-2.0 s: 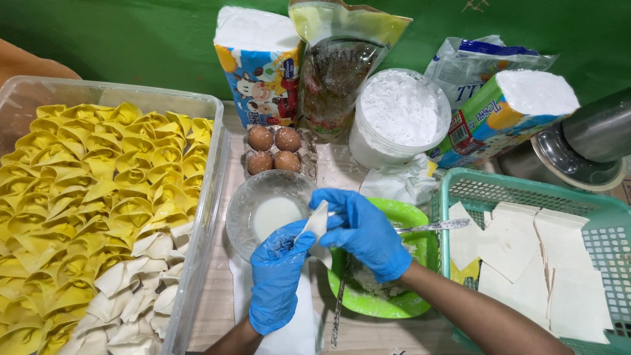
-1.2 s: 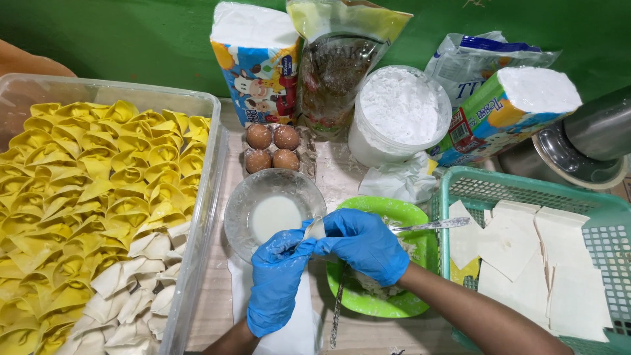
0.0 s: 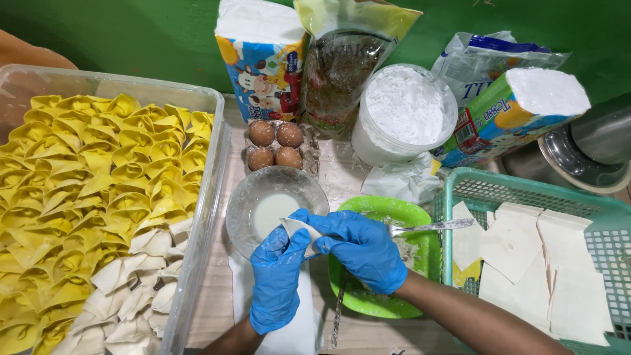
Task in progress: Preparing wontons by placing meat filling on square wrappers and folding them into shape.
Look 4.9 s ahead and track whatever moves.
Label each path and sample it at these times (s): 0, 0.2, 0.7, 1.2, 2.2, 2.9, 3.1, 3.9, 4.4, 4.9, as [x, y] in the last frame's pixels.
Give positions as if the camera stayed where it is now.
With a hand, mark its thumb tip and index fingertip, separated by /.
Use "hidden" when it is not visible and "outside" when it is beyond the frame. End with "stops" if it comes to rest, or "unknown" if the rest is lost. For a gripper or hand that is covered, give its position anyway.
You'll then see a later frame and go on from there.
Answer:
white folded wonton: [302, 233] [300, 234] [304, 237] [302, 237] [272, 226] [290, 232] [293, 236] [287, 230] [290, 234] [291, 235]
left hand: [305, 235]/[294, 215] [306, 239]/[291, 221] [303, 236]/[295, 220] [308, 238]/[307, 225] [261, 220]/[252, 193] [289, 235]/[280, 212] [289, 233]/[279, 213] [285, 238]/[277, 217] [290, 236]/[283, 216] [292, 237]/[285, 217]
right hand: [319, 242]/[308, 217] [317, 241]/[305, 220] [319, 246]/[316, 226] [328, 237]/[317, 236] [298, 208]/[315, 209] [287, 221]/[281, 223] [293, 206]/[287, 212] [302, 234]/[292, 228] [297, 234]/[294, 220] [306, 227]/[297, 226]

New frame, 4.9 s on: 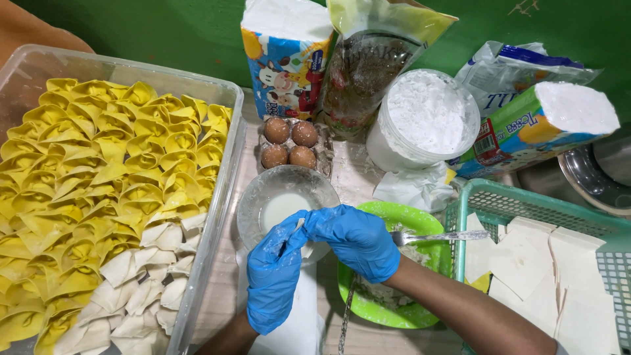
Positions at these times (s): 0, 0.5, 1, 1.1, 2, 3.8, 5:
white folded wonton: [304, 237] [308, 237] [305, 232] [306, 233] [310, 227] [224, 230] [150, 318]
left hand: [303, 238]/[298, 218] [305, 244]/[299, 223] [315, 238]/[306, 212] [316, 242]/[306, 215] [319, 246]/[303, 206] unknown
right hand: [321, 230]/[311, 229] [311, 229]/[298, 209] [311, 229]/[317, 222] [313, 230]/[319, 225] [315, 217]/[318, 215] [218, 226]/[226, 229] [139, 335]/[141, 347]

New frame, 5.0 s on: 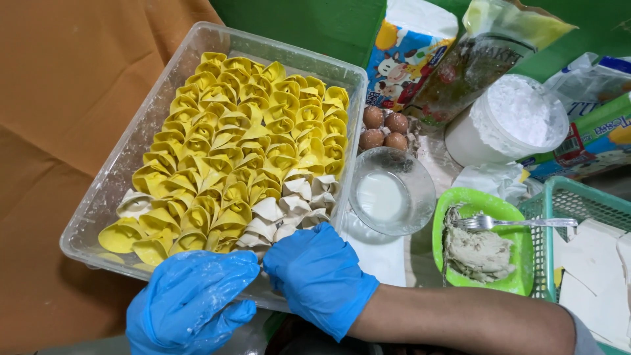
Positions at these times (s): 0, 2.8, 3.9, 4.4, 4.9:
white folded wonton: [268, 268] hidden [455, 270] stops
clear plastic tray of yellow and white wontons: [232, 166] [487, 250] [563, 254] [568, 253] [593, 250]
left hand: [250, 307]/[247, 271] [394, 232]/[376, 157] [518, 172]/[517, 135] [506, 168]/[501, 137] [498, 166]/[497, 141]
right hand: [285, 271]/[291, 280] outside outside outside outside

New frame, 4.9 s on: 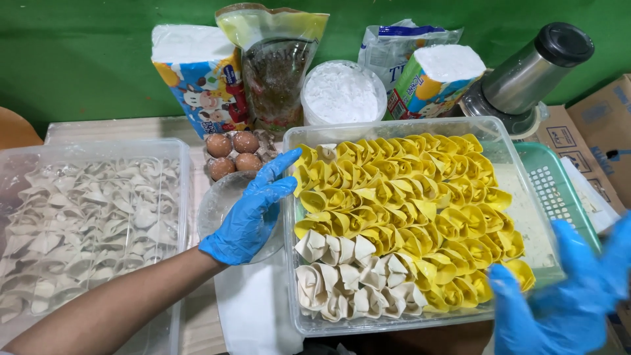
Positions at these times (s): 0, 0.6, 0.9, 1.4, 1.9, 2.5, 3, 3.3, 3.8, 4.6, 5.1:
clear plastic tray of yellow and white wontons: [414, 222] [411, 217] [411, 217] [411, 217] [411, 217] [411, 217] [411, 217] [412, 214] [408, 217] [412, 208] [121, 280]
yellow folded wonton: [311, 228] [308, 226] [309, 227] [306, 219] [311, 210] [305, 202] [304, 204] [302, 206] outside stops
left hand: [291, 183]/[299, 151] [275, 176]/[283, 152] [284, 185]/[290, 161] [288, 192]/[286, 151] [294, 198]/[303, 174] [289, 184]/[295, 165] [285, 183]/[284, 156] [286, 183]/[283, 158] [285, 198]/[300, 180] [245, 193]/[250, 183] outside
right hand: [496, 268]/[529, 231] [318, 230]/[316, 211] [318, 229]/[318, 211] [314, 213]/[319, 208] [317, 208]/[325, 193] [306, 196]/[320, 179] [289, 218]/[295, 189] [288, 193]/[297, 174] [461, 153]/[485, 132] [536, 193]/[557, 216] [305, 187]/[300, 164]

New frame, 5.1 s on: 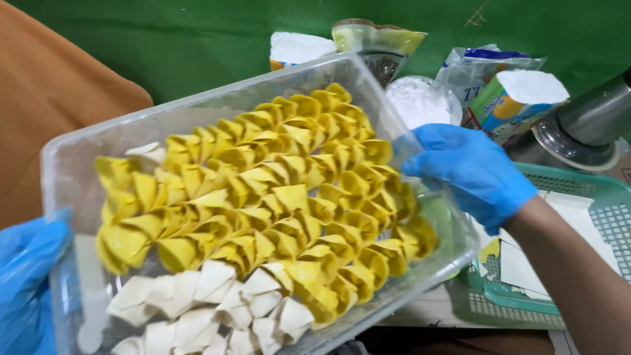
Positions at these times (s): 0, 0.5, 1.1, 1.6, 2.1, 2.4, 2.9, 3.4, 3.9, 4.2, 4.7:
clear plastic tray of yellow and white wontons: [251, 217] [169, 238] [155, 208] [180, 183] stops
white square wonton wrapper: hidden hidden hidden hidden [587, 249] [587, 249] [588, 261] [584, 263] [425, 215] [322, 202] [292, 193]
right hand: [405, 167]/[398, 149] [258, 130]/[238, 118] [238, 128]/[207, 94] [391, 195]/[379, 144] [524, 218]/[545, 154] [561, 220]/[548, 191] [547, 259]/[551, 236] [573, 256]/[567, 259] [439, 203]/[428, 201] [352, 173]/[340, 160] [342, 202]/[314, 194]

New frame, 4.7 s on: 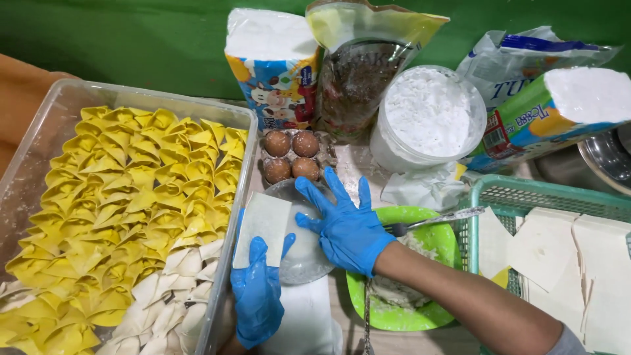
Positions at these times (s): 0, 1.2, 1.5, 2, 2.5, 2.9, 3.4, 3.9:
white square wonton wrapper: [262, 230] [277, 247] [287, 237] [275, 234] [279, 228] [270, 230] [268, 233] [264, 237]
left hand: [258, 241]/[247, 222] [304, 268]/[282, 225] [307, 266]/[290, 225] [269, 246]/[286, 240] [260, 240]/[281, 217] [236, 241]/[259, 215] [252, 238]/[276, 211] [246, 244]/[270, 214]
right hand: [327, 232]/[295, 220] [283, 271]/[259, 236] [295, 248]/[269, 219] [290, 270]/[259, 250] [289, 283]/[259, 255] [327, 233]/[309, 238] [314, 262]/[277, 243] [303, 273]/[267, 249]

